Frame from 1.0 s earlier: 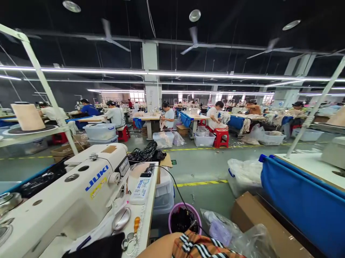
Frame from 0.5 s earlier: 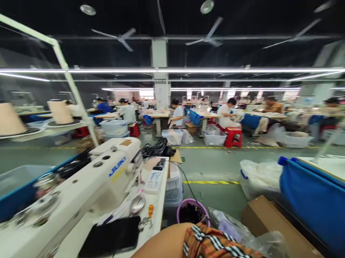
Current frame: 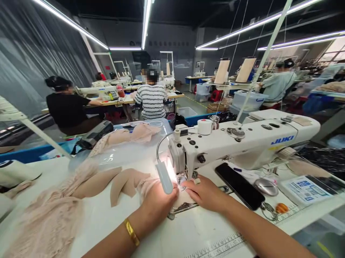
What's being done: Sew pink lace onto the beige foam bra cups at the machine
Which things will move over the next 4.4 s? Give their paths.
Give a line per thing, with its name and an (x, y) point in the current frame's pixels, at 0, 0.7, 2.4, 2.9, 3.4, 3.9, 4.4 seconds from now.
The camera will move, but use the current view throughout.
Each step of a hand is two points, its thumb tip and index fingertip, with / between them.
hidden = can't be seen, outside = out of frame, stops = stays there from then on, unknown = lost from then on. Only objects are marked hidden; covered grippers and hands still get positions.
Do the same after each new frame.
pink lace strip: (150, 186) (151, 183) (154, 237) (114, 255) outside (115, 221) (98, 220)
small metal thread snips: (224, 189) (224, 189) hidden (212, 197) (170, 225) (214, 195) (225, 197)
left hand: (178, 190)/(180, 196) (176, 184)/(178, 191) outside (121, 242)/(124, 217) (171, 251)/(168, 203) (109, 221)/(119, 194) outside

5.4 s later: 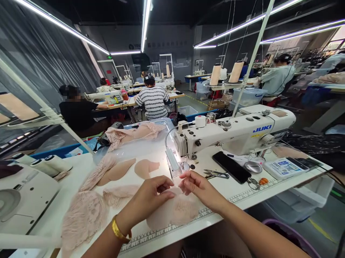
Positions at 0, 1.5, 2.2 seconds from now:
rounded pink mesh and lace cup piece: (174, 209) (176, 168) (178, 168)
left hand: (171, 192)/(172, 190) (173, 178)/(176, 182) (179, 172)/(181, 175)
right hand: (183, 183)/(181, 180) (188, 177)/(186, 184) (192, 175)/(185, 178)

